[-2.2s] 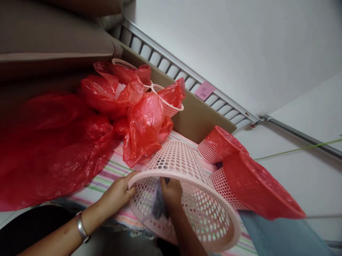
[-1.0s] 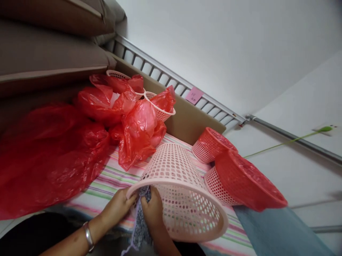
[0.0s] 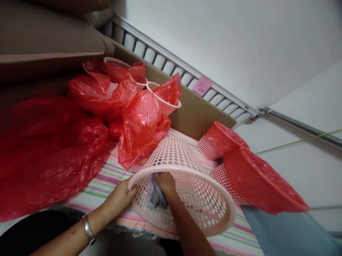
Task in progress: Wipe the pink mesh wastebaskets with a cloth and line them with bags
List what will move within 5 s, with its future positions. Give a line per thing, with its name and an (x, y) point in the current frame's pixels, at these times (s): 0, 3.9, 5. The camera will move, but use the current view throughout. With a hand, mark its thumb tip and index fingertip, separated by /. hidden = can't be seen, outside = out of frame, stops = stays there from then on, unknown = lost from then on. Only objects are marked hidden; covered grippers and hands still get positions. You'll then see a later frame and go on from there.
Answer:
pink mesh wastebasket: (181, 183) (180, 180) (215, 219)
left hand: (137, 186)/(141, 189) (137, 185)/(143, 179) (181, 239)/(188, 226)
right hand: (157, 172)/(158, 169) (158, 163)/(159, 161) (162, 175)/(163, 175)

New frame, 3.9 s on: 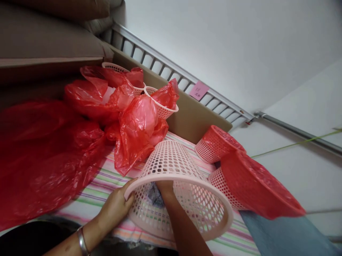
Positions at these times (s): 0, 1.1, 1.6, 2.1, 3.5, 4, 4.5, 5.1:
pink mesh wastebasket: (176, 186) (212, 228) (212, 228) (212, 228) (212, 228) (212, 228) (212, 228) (188, 213)
gray-purple cleaning cloth: (155, 194) (148, 196) (149, 197) (150, 198) hidden hidden (151, 200) (154, 206)
left hand: (133, 192)/(139, 185) (179, 250)/(185, 236) (182, 250)/(184, 235) outside/(190, 244) outside/(186, 233) outside/(189, 241) outside (141, 221)/(138, 215)
right hand: (155, 168)/(156, 166) (160, 181)/(160, 180) (161, 181)/(162, 178) (162, 180)/(162, 177) unknown

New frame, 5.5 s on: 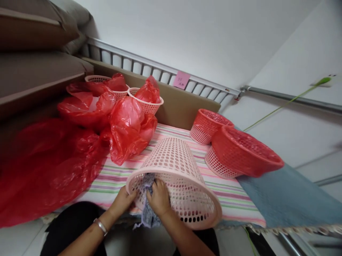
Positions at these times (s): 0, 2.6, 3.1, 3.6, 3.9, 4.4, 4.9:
gray-purple cleaning cloth: (149, 203) hidden hidden hidden (145, 206) (150, 198) (154, 191)

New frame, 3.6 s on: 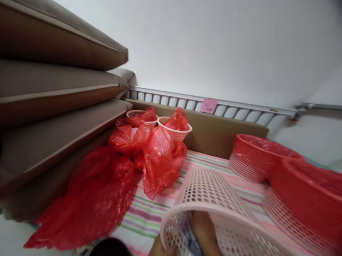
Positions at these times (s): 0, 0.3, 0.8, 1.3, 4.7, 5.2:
pink mesh wastebasket: hidden (224, 243) (224, 237) (217, 230) hidden outside
gray-purple cleaning cloth: hidden outside outside (192, 247) outside outside

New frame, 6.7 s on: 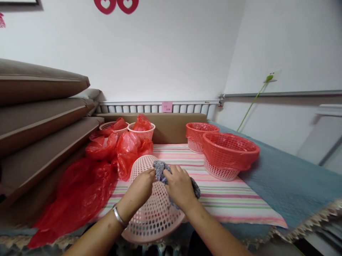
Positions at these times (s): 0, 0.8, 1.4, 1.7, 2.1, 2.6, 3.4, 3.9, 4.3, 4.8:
pink mesh wastebasket: (151, 199) (136, 200) (140, 198) (136, 199) (130, 199) (121, 205) (133, 205) (138, 208) (130, 207) (126, 209)
gray-purple cleaning cloth: (168, 178) (164, 196) (164, 184) (162, 187) (163, 195) (143, 187) (146, 175) (149, 177) (163, 199) (139, 183)
left hand: (154, 180)/(162, 173) (116, 220)/(121, 204) (149, 195)/(159, 181) (135, 209)/(143, 192) (112, 223)/(116, 203) (126, 205)/(139, 191) (118, 206)/(125, 185) (124, 197)/(136, 182) (111, 207)/(116, 192) (122, 195)/(133, 183)
right hand: (168, 180)/(166, 177) (168, 192)/(167, 185) (172, 186)/(162, 181) (168, 186)/(164, 179) (164, 191)/(163, 187) (152, 190)/(146, 187) (152, 177)/(149, 178) (153, 178)/(149, 175) (162, 184)/(164, 181) (146, 184)/(142, 182)

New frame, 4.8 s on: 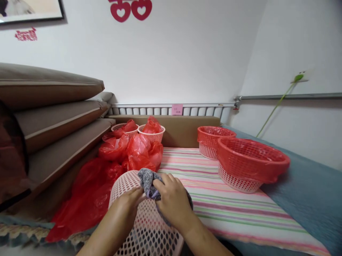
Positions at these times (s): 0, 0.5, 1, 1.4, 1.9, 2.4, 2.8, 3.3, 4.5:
pink mesh wastebasket: (142, 213) (135, 213) (163, 221) (156, 217) (159, 216) (149, 216) (148, 215) (156, 213) (160, 193)
gray-purple cleaning cloth: (153, 187) (171, 214) (184, 190) (194, 212) (177, 197) (185, 216) (181, 210) (194, 220) (215, 221)
left hand: (138, 198)/(148, 186) (116, 218)/(122, 202) (152, 189)/(162, 180) (144, 192)/(151, 181) (149, 209)/(163, 193) (132, 219)/(140, 203) (126, 224)/(132, 204) (134, 218)/(140, 202) (155, 216)/(156, 196)
right hand: (161, 189)/(156, 186) (171, 198)/(173, 192) (184, 186)/(181, 181) (189, 194)/(192, 189) (184, 205)/(182, 201) (184, 206)/(185, 199) (183, 206)/(182, 204) (192, 211)/(194, 202) (228, 198)/(229, 196)

